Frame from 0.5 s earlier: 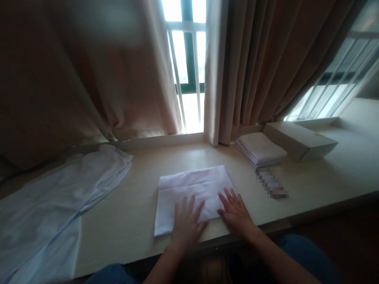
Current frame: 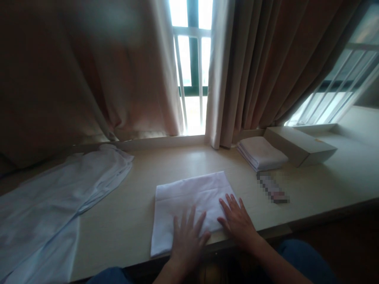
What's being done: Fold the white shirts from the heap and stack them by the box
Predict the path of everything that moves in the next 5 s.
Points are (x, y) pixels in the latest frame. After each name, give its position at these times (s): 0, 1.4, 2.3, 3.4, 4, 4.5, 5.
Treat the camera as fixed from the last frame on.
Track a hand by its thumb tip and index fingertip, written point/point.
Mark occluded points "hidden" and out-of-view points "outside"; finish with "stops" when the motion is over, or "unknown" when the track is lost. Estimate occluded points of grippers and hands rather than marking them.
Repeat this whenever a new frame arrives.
left hand: (206, 232)/(206, 212) (188, 199)/(186, 187) (189, 200)/(186, 187) (175, 199)/(161, 189) (170, 201)/(162, 190) (175, 199)/(162, 189) (176, 198)/(162, 189)
right hand: (219, 219)/(219, 200) (207, 230)/(205, 209) (195, 193)/(198, 180) (211, 190)/(217, 177) (167, 197)/(174, 183) (218, 183)/(222, 173) (218, 202)/(218, 185)

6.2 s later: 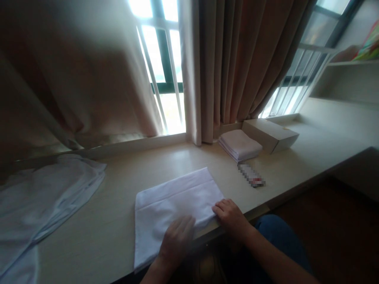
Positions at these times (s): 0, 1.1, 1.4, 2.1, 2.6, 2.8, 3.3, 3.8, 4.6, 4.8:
left hand: (192, 229)/(198, 221) (189, 230)/(193, 235) (192, 231)/(194, 236) (194, 232)/(197, 234) (194, 234)/(197, 236) (193, 234)/(196, 236) (192, 233)/(195, 236) (193, 228)/(194, 227) (193, 230)/(188, 210) (194, 231)/(188, 211)
right hand: (217, 213)/(214, 211) (208, 218)/(208, 220) (208, 217)/(206, 220) (222, 213)/(220, 212) (222, 213)/(220, 216) (229, 212)/(223, 207) (236, 210)/(230, 209) (221, 204)/(218, 195) (206, 217)/(210, 197) (203, 218)/(206, 198)

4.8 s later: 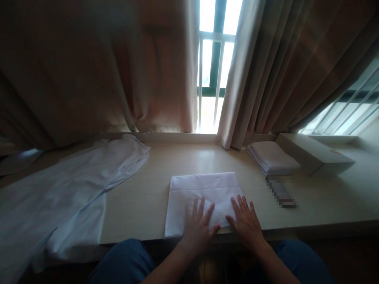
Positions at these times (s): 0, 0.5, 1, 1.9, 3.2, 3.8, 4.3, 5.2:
left hand: (216, 225)/(214, 204) (214, 224)/(212, 204) (192, 191)/(186, 180) (175, 174)/(173, 175) (194, 241)/(183, 215) (196, 222)/(187, 206) (203, 183)/(201, 175) (236, 206)/(234, 188)
right hand: (226, 217)/(231, 199) (213, 215)/(215, 200) unknown

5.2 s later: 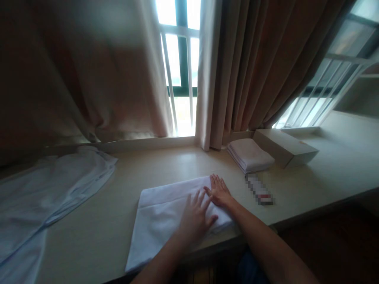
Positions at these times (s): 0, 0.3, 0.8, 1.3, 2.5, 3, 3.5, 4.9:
folded white shirt: (179, 217) (178, 218) (177, 220) (180, 219) (182, 219) (182, 218) (184, 225) (183, 217)
left hand: (213, 218)/(211, 197) (225, 235)/(225, 213) (223, 233)/(228, 216) (216, 231)/(220, 215) (199, 242)/(202, 247) (165, 267)/(185, 247) outside/(157, 264) (154, 187)/(153, 192)
right hand: (205, 188)/(211, 177) (216, 183)/(216, 175) (227, 213)/(220, 202) (234, 231)/(230, 212) (221, 231)/(219, 231) (231, 244)/(223, 227) (234, 250)/(228, 244) (208, 179)/(209, 179)

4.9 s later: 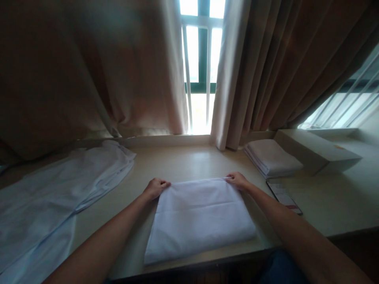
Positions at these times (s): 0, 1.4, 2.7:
folded white shirt: (200, 217) (203, 209) (201, 211)
right hand: (226, 180)/(227, 180) (259, 236)/(261, 237) (239, 211)/(237, 210)

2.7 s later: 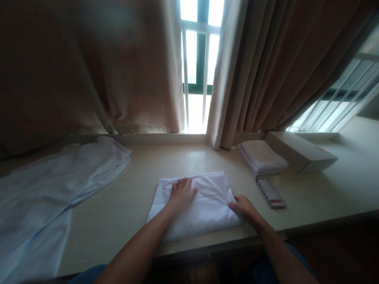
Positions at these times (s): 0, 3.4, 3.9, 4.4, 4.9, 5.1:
folded white shirt: (195, 204) (172, 209) (172, 211) (168, 208) (167, 207) (165, 210)
left hand: (196, 188)/(193, 178) (170, 199)/(169, 192) unknown
right hand: (229, 204)/(228, 203) (161, 181)/(161, 181) (159, 187)/(159, 186) (161, 178)/(164, 177) (162, 174)/(166, 173) (159, 179)/(162, 178)

